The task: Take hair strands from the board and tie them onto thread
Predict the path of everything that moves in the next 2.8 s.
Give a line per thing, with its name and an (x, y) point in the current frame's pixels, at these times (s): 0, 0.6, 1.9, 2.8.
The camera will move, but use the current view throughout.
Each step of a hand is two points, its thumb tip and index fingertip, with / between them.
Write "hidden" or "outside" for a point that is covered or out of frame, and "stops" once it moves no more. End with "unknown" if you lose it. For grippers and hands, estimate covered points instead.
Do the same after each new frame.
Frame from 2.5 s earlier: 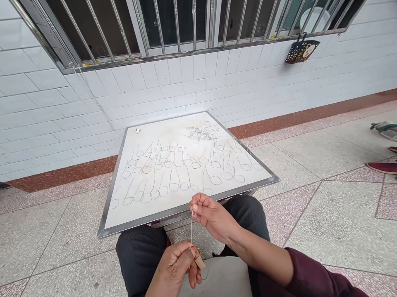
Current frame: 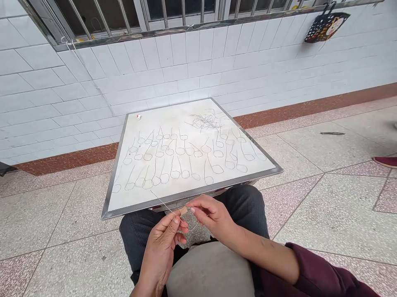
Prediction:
left hand: (180, 216)/(185, 211) (182, 215)/(188, 219) (179, 209)/(181, 210) (180, 215)/(183, 222)

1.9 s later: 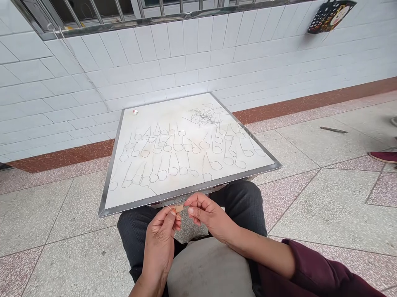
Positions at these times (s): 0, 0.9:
left hand: (177, 209)/(179, 210) (178, 215)/(181, 221)

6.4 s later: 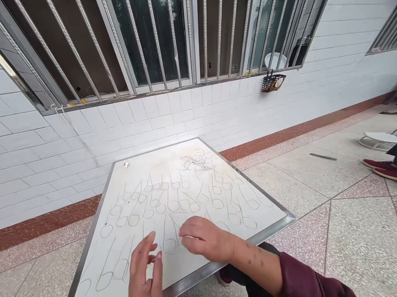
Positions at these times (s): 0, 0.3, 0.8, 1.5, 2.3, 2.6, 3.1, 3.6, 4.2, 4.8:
thin looped thread with long tail: hidden hidden (166, 275) outside outside outside outside outside outside outside
short thin hair strand: (180, 236) (191, 278) outside outside outside outside outside outside outside outside
left hand: (156, 254)/(153, 234) (180, 282)/(184, 261) outside/(174, 280) outside outside outside outside outside outside outside
right hand: (187, 239)/(181, 243) (197, 271)/(193, 274) outside outside outside outside outside outside outside outside

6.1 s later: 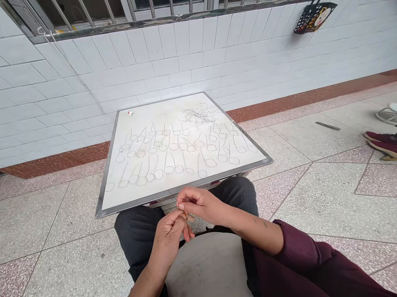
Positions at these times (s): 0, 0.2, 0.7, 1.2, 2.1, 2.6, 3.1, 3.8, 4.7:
thin looped thread with long tail: (182, 209) (182, 205) (185, 207) (182, 208) (162, 202) (162, 203) (165, 203) (171, 194) hidden
left hand: (184, 217)/(189, 229) (184, 215)/(190, 229) (185, 217)/(192, 227) (184, 217)/(190, 231) (170, 207)/(176, 217) (167, 206)/(172, 219) (172, 207)/(176, 217) (173, 204)/(179, 200) (127, 227)/(130, 221)
right hand: (178, 206)/(182, 209) (179, 201)/(183, 203) (185, 184)/(189, 187) (199, 170)/(197, 173) (182, 211)/(183, 211) (180, 211)/(183, 212) (182, 207)/(182, 207) (186, 196)/(185, 197) (179, 188)/(179, 190)

